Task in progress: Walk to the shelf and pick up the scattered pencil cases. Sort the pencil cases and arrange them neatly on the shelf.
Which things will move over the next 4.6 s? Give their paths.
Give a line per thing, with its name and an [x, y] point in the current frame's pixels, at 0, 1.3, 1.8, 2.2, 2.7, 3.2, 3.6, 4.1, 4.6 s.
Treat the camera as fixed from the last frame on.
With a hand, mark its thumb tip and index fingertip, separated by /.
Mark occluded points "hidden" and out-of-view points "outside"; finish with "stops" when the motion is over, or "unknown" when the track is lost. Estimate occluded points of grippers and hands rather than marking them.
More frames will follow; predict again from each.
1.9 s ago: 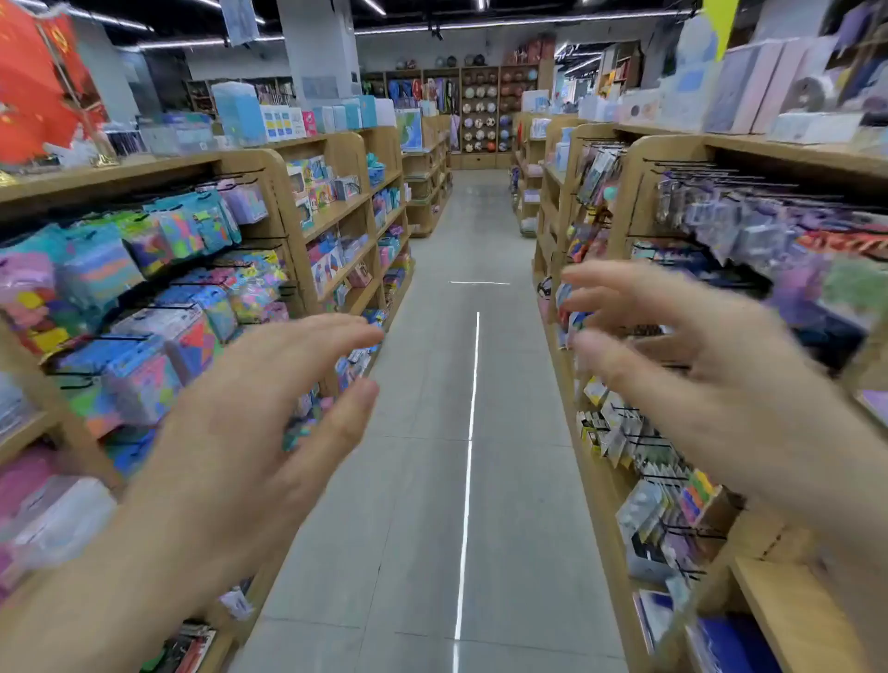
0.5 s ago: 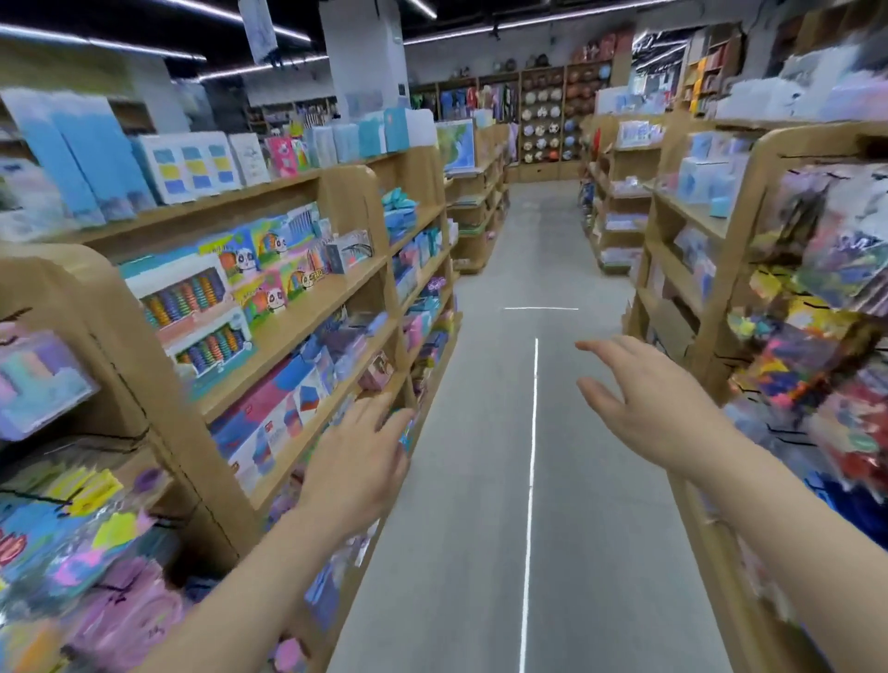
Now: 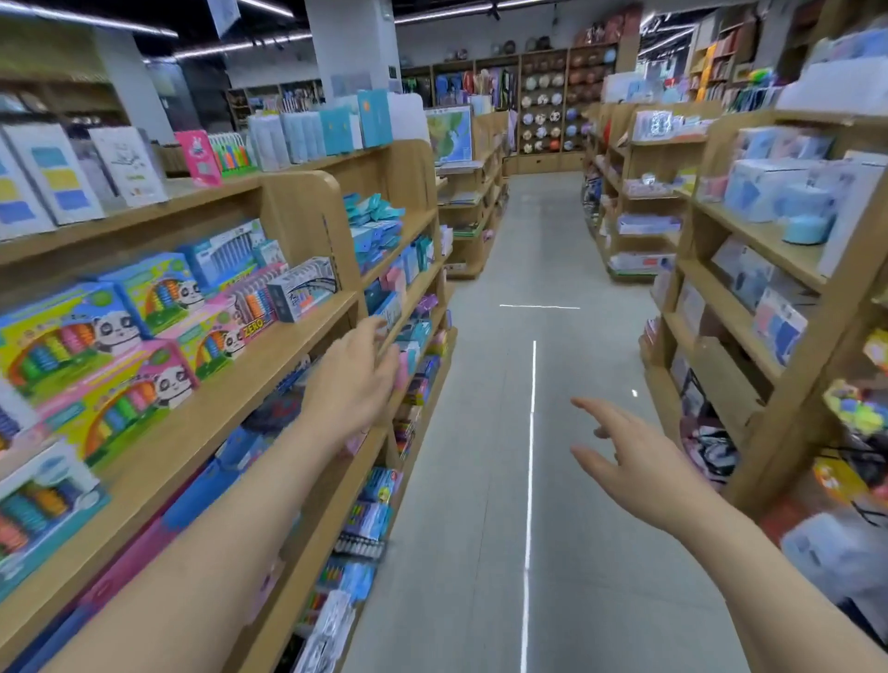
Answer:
teal and white geometry box: hidden [382, 215] [382, 215] [382, 215] [382, 215] [382, 215] [381, 208] [382, 182] [390, 183]
left hand: [396, 341]/[389, 318] [393, 216]/[387, 207] [393, 202]/[383, 190] [381, 206]/[373, 196] [380, 174]/[377, 176] [386, 173]/[374, 156] [394, 205]/[375, 197] [383, 172]/[380, 174] [389, 174]/[383, 177]
right hand: [571, 445]/[568, 397] [435, 200]/[433, 211] [412, 196]/[408, 195] [395, 216]/[377, 195] [386, 197]/[369, 180] [382, 178]/[379, 176] [392, 186]/[391, 184] [398, 185]/[393, 174] [400, 182]/[398, 178]

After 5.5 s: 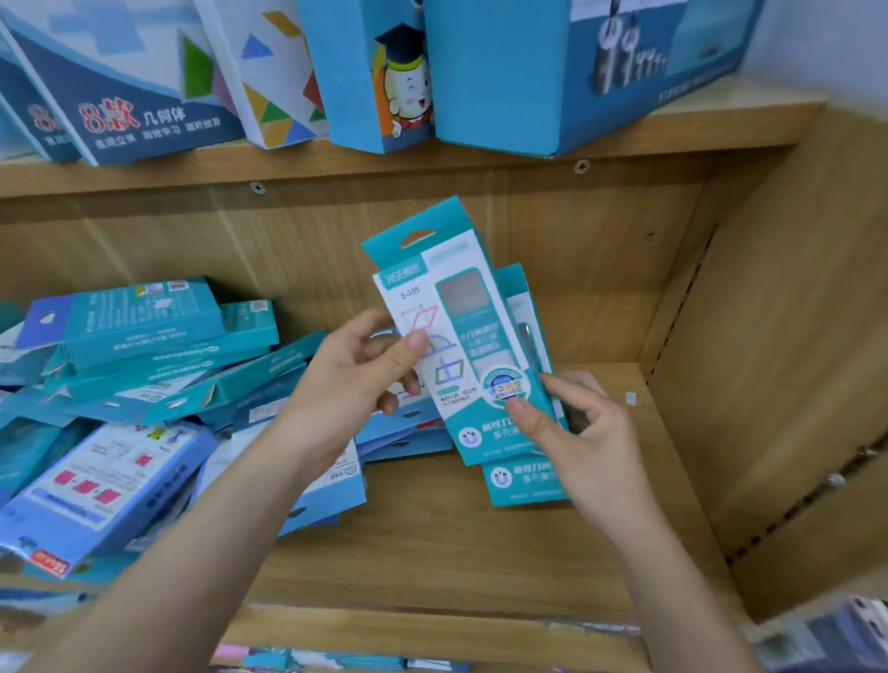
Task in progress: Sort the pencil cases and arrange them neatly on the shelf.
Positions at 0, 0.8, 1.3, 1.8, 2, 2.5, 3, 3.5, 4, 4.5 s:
teal and white geometry box: [531, 409] [656, 418] [641, 411] [622, 347] [634, 322] [645, 313] stops
teal and white geometry box: [452, 336] [616, 302] [645, 243] stops
blue box with colorful shapes: [395, 409] [395, 409] [395, 409] [395, 409] [395, 409] [395, 409] [405, 377] [418, 360] [514, 332] [487, 335]
periwinkle area-learning box: hidden hidden hidden hidden hidden hidden [423, 433] [423, 433] [423, 433] [402, 391]
left hand: [422, 335]/[424, 316] [596, 302]/[575, 301] [582, 295]/[600, 304] [595, 347]/[585, 332] [609, 324]/[590, 296] [556, 329]/[575, 306] [399, 437]/[393, 394] [348, 330]/[359, 339] [415, 436]/[409, 392] [404, 425]/[408, 413]
right hand: [504, 400]/[506, 382] [679, 477]/[676, 474] [677, 458]/[670, 459] [655, 420]/[661, 364] [640, 396]/[653, 331] [633, 342]/[639, 299] [443, 407]/[438, 359] [443, 332]/[444, 303] [546, 300]/[553, 295] [509, 318]/[509, 316]

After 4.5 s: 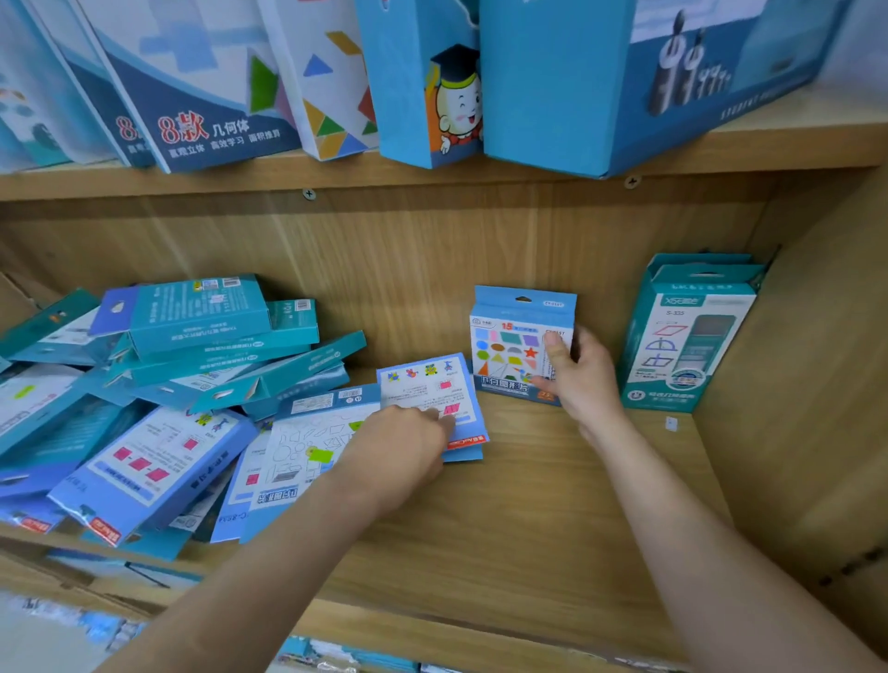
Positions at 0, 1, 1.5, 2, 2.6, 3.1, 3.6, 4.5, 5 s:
blue box with colorful shapes: [522, 347] [504, 344] [504, 344] [504, 344] [506, 339] [507, 335] [469, 329] [373, 340] [373, 340]
periwinkle area-learning box: [433, 398] [508, 382] [601, 364] [612, 361] [468, 329] [416, 330] [407, 338] [385, 331] [385, 331]
blue box with colorful shapes: [465, 452] [465, 452] [437, 403] [453, 464] [464, 509] [464, 509] [464, 509] [464, 509] [454, 506]
left hand: [433, 433]/[438, 420] [472, 306]/[486, 308] [465, 461]/[454, 407] [470, 509]/[502, 464] [431, 341]/[453, 272] [384, 327]/[406, 289] [380, 318]/[392, 291] [364, 353]/[381, 327] [348, 570]/[371, 425]
right hand: [546, 332]/[545, 329] [540, 363]/[534, 339] [628, 369]/[651, 351] [643, 377]/[655, 343] [498, 330]/[510, 293] [539, 302]/[571, 305] [511, 307]/[544, 306] [498, 349]/[526, 313] [461, 592]/[430, 482]

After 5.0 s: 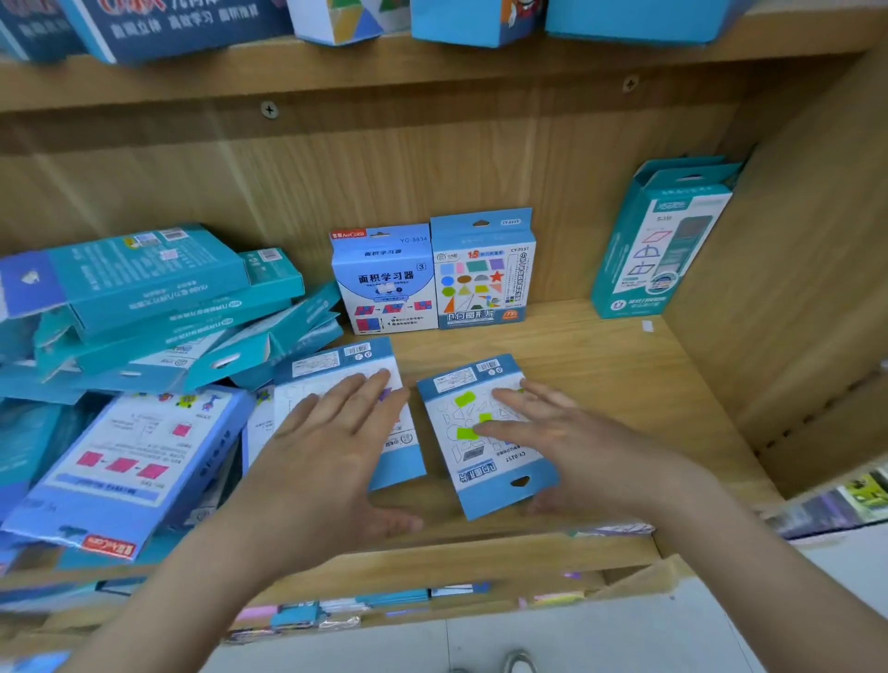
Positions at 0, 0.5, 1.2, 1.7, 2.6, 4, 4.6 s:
blue box with colorful shapes: [488, 433] [518, 345] [505, 338] [491, 297] [479, 287] [486, 267] [486, 267]
Deli box with green disc window: [125, 278] [125, 278] [125, 278] [125, 278] [125, 278] [95, 272] [145, 281]
left hand: [434, 507]/[405, 367] [415, 411]/[399, 327] [455, 345]/[461, 306] [449, 301]/[424, 260] [420, 306]/[443, 249] [25, 290]/[10, 249] [33, 267]/[105, 285]
right hand: [520, 504]/[469, 413] [561, 266]/[558, 309] [564, 281]/[552, 265] [508, 296]/[527, 215] [503, 291]/[498, 214] [158, 304]/[102, 255] [199, 247]/[181, 224]

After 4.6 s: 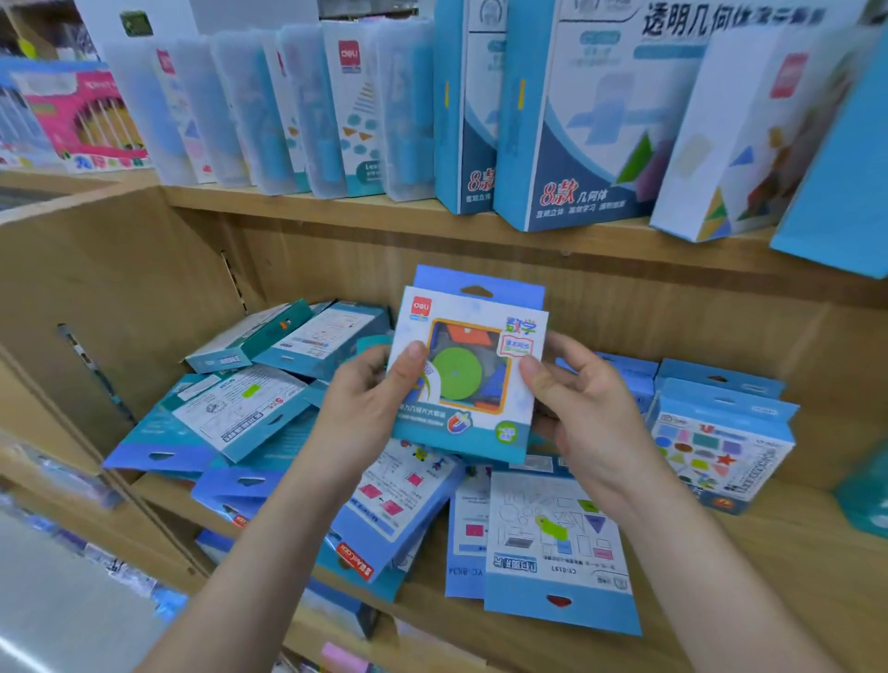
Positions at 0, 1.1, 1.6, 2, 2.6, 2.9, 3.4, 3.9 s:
Deli box with green disc window: [468, 368] [683, 457] [680, 460] outside outside [812, 511] [849, 529] [849, 529]
teal and white geometry box: hidden [447, 363] [457, 315] [673, 387] [790, 560] [745, 526] [712, 489] [714, 421]
blue box with parallelogram pictures: hidden hidden [519, 359] [733, 477] outside [779, 647] [771, 623] [756, 620]
left hand: [421, 345]/[439, 362] [499, 399]/[488, 371] [466, 327]/[457, 314] [715, 423]/[692, 395] [855, 617]/[851, 563] [794, 574]/[816, 503] [789, 526]/[767, 484] [725, 350]/[713, 374]
right hand: [519, 357]/[511, 336] [728, 441]/[764, 410] [729, 454]/[768, 425] outside outside [831, 538]/[847, 493] outside [838, 647]/[886, 573]

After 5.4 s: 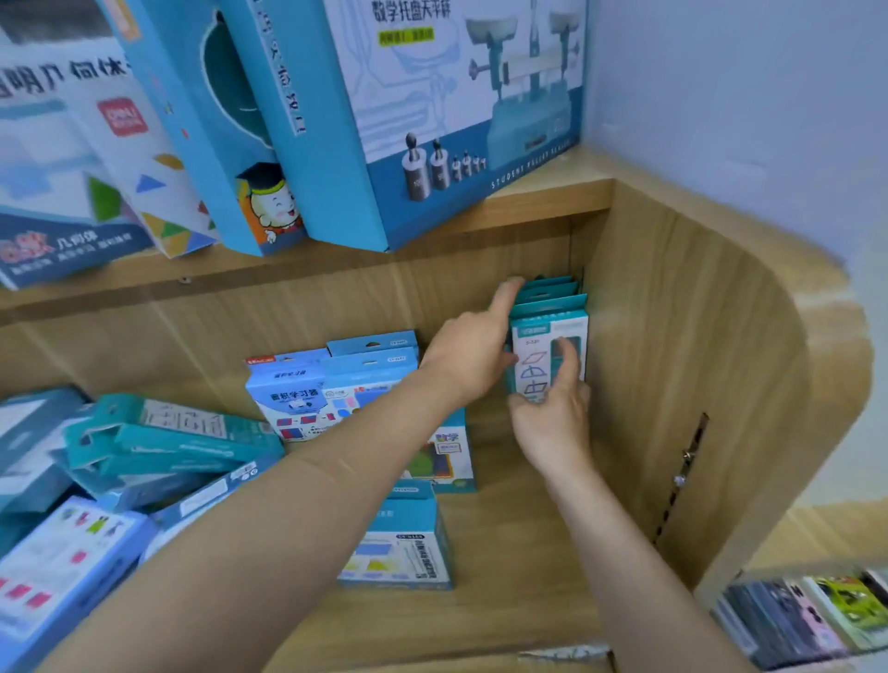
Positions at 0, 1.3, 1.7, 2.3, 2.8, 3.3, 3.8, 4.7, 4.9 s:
blue box with colorful shapes: [208, 500] [208, 500] [208, 500] [208, 500] [198, 555] [224, 500] [270, 477] [268, 524] [262, 522]
blue box with parallelogram pictures: [395, 541] [420, 535] [415, 527] [373, 497] stops
pair of slim teal boxes: [173, 437] [173, 437] [174, 438] [198, 427] outside outside stops
small light blue box: hidden hidden hidden [172, 475] [172, 475] [172, 475] [182, 465] [202, 418] [219, 406]
left hand: [513, 353]/[519, 281] [395, 541]/[383, 453] [185, 469]/[210, 433] [165, 446]/[182, 425] outside outside [162, 480]/[163, 437] [182, 416]/[173, 380] [199, 398]/[180, 360]
right hand: [518, 392]/[562, 333] [398, 411]/[402, 381] [404, 520]/[385, 445] [286, 470]/[316, 419] [90, 636]/[150, 498] [171, 544]/[197, 466] [241, 487]/[236, 433] [194, 487]/[220, 450] [193, 516]/[222, 453]

